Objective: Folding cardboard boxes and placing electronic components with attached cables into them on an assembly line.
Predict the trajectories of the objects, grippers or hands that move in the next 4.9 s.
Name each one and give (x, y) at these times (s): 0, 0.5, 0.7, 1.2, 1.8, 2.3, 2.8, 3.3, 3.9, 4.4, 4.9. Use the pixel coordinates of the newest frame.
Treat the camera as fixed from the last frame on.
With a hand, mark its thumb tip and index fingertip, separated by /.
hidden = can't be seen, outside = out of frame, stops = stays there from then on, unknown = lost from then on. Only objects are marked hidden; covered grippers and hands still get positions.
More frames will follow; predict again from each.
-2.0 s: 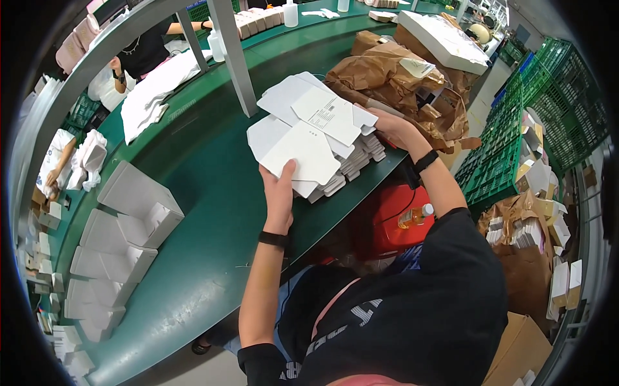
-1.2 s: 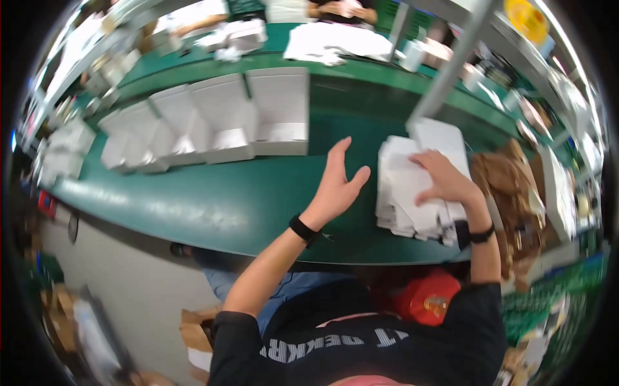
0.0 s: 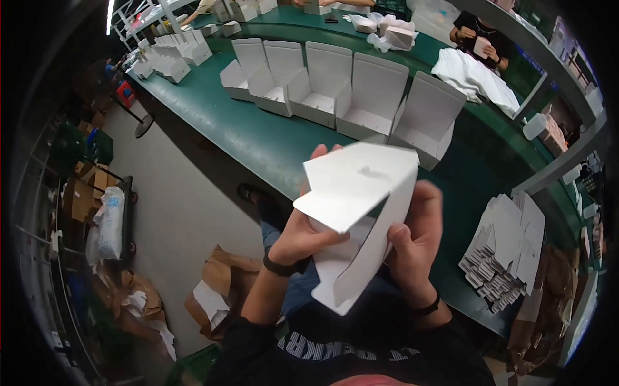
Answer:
white cardboard box: (360, 217) (374, 204) (380, 201) (406, 215) (416, 172) (317, 162) (245, 103) stops
white cardboard box: hidden hidden hidden hidden hidden (509, 235) (531, 237) (394, 204) (364, 197) (373, 195) (397, 210)
left hand: (351, 238)/(322, 148) (351, 221)/(349, 174) (367, 228)/(389, 202) (367, 276)/(408, 217) (329, 223)/(332, 179) (295, 193)/(293, 187) (265, 152)/(256, 119) (313, 184)/(351, 168) (363, 187)/(336, 138) (371, 203)/(369, 194) (360, 265)/(410, 204)
right hand: (392, 237)/(402, 177) (374, 254)/(415, 179) (379, 250)/(420, 174) (415, 231)/(437, 164) (374, 225)/(375, 187) (508, 241)/(517, 208) (526, 242)/(536, 213) (441, 231)/(450, 188) (369, 249)/(436, 171) (392, 255)/(444, 160) (422, 221)/(439, 157)

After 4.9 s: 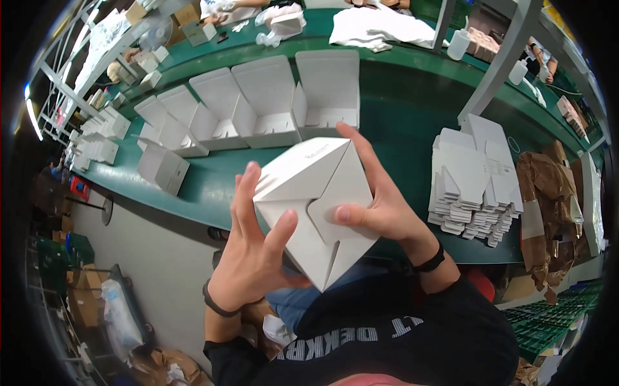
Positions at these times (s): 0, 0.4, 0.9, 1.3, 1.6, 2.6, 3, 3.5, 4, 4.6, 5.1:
white cardboard box: (316, 207) (286, 195) (272, 192) (182, 174) stops
white cardboard box: hidden hidden (458, 154) (479, 151) (478, 140) (262, 222) (282, 214) (289, 207) (320, 201) (303, 209) (255, 175)
left hand: (309, 273)/(301, 210) (278, 244)/(253, 203) (260, 232)/(259, 219) (206, 211)/(188, 186) (288, 218)/(295, 181) (261, 210)/(227, 184) (264, 226)/(234, 204) (301, 239)/(281, 205) (330, 253)/(336, 211) (306, 273)/(281, 236) (195, 226)/(183, 215)
right hand: (333, 215)/(339, 133) (311, 224)/(295, 167) (395, 191)/(381, 180) (479, 179)/(478, 137) (491, 131)/(490, 116) (302, 286)/(305, 168) (300, 244)/(304, 179) (303, 245)/(303, 172) (328, 251)/(342, 141) (324, 230)/(316, 142) (271, 218)/(262, 211)

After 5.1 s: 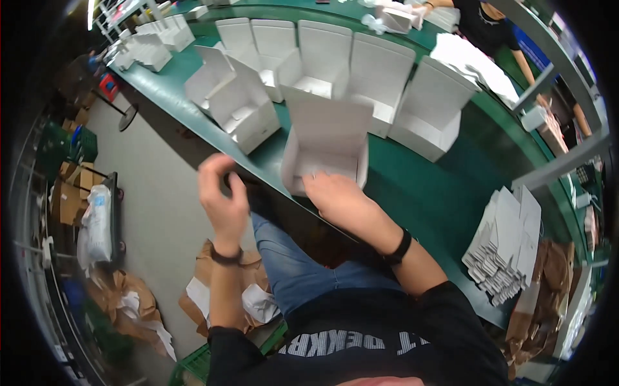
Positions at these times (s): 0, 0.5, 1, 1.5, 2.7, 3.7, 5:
white cardboard box: (244, 109) (216, 104) (221, 91) stops
white cardboard box: (326, 150) (268, 126) (267, 111) stops
white cardboard box: hidden hidden (516, 201) (512, 224) (392, 234) (384, 193) (396, 208)
left hand: (238, 176)/(230, 159) (201, 111)/(196, 98) (247, 171)/(224, 148) (308, 189)/(287, 162) (336, 256)/(340, 175) (350, 205)/(333, 171) (367, 269)/(399, 238)
right hand: (323, 200)/(316, 188) (250, 170)/(256, 168) (361, 225)/(363, 184) (503, 244)/(520, 209) (405, 255)/(399, 211) (369, 249)/(406, 193) (404, 245)/(423, 182)

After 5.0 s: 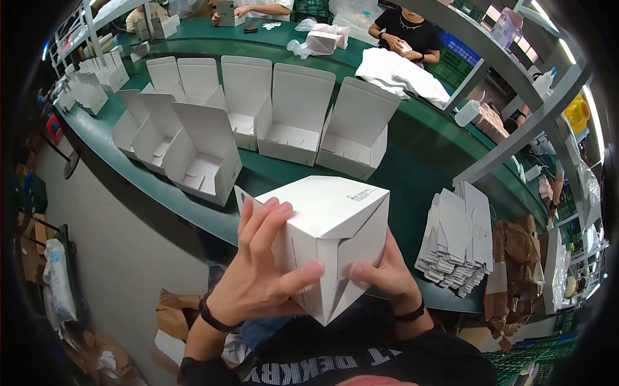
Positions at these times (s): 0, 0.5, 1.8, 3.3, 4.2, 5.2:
white cardboard box: (329, 239) (292, 246) (245, 162) stops
white cardboard box: hidden hidden (456, 219) (325, 248) (378, 224) (399, 239)
left hand: (317, 298)/(335, 268) (300, 298)/(301, 321) (187, 213)/(167, 194) (281, 270)/(284, 232) (351, 251)/(362, 229) (348, 287)/(388, 283)
right hand: (347, 271)/(357, 204) (318, 270)/(333, 207) (384, 225)/(382, 187) (362, 290)/(350, 232) (361, 278)/(410, 209) (414, 280)/(421, 200)

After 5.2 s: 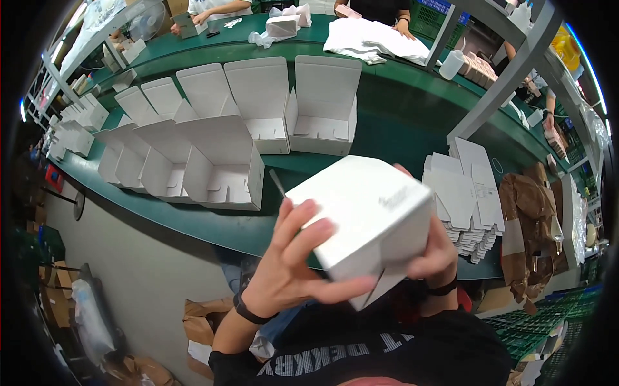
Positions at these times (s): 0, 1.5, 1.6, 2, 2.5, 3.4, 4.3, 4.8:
white cardboard box: (360, 224) (268, 186) stops
white cardboard box: (464, 183) (489, 204) (436, 235) (374, 246) (389, 239) (425, 237) (476, 282) (244, 272)
left hand: (336, 275)/(366, 271) (350, 251)/(359, 214) (323, 236)/(342, 202) (322, 280)/(303, 203) (346, 253)/(341, 192) (406, 259)/(379, 159) (397, 318)/(456, 305) (247, 299)/(230, 284)
right hand: (397, 264)/(397, 170) (504, 171)/(496, 141) (401, 144)/(397, 106) (427, 259)/(402, 214) (401, 285)/(419, 208) (398, 275)/(472, 204) (465, 298)/(498, 209) (275, 320)/(249, 314)

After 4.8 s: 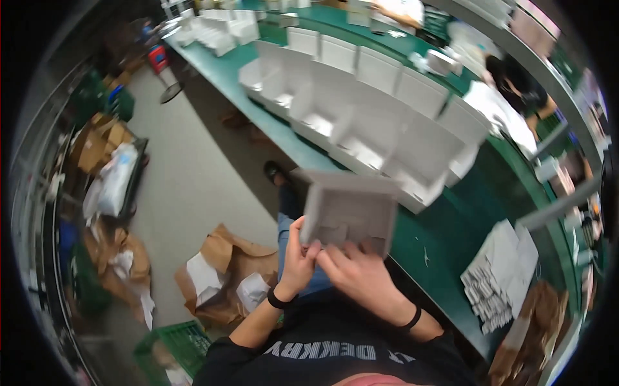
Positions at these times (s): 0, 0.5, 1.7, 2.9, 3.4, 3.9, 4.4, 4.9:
white cardboard box: (350, 212) (232, 113) (290, 79) (259, 84) stops
white cardboard box: (506, 259) (506, 259) (506, 259) (441, 260) (377, 165) (384, 169) (385, 205) (372, 216)
left hand: (316, 242)/(310, 222) (216, 125)/(215, 132) (275, 101)/(281, 104) (364, 213)/(405, 196) (462, 255)/(476, 295) (445, 251)/(457, 284) (409, 252)/(420, 260) (377, 266)/(412, 261)
right hand: (336, 268)/(323, 249) (348, 251)/(340, 243) (405, 258)/(407, 231) (494, 263)/(482, 246) (374, 265)/(388, 197) (365, 254)/(433, 196) (398, 280)/(445, 188) (421, 242)/(444, 181)

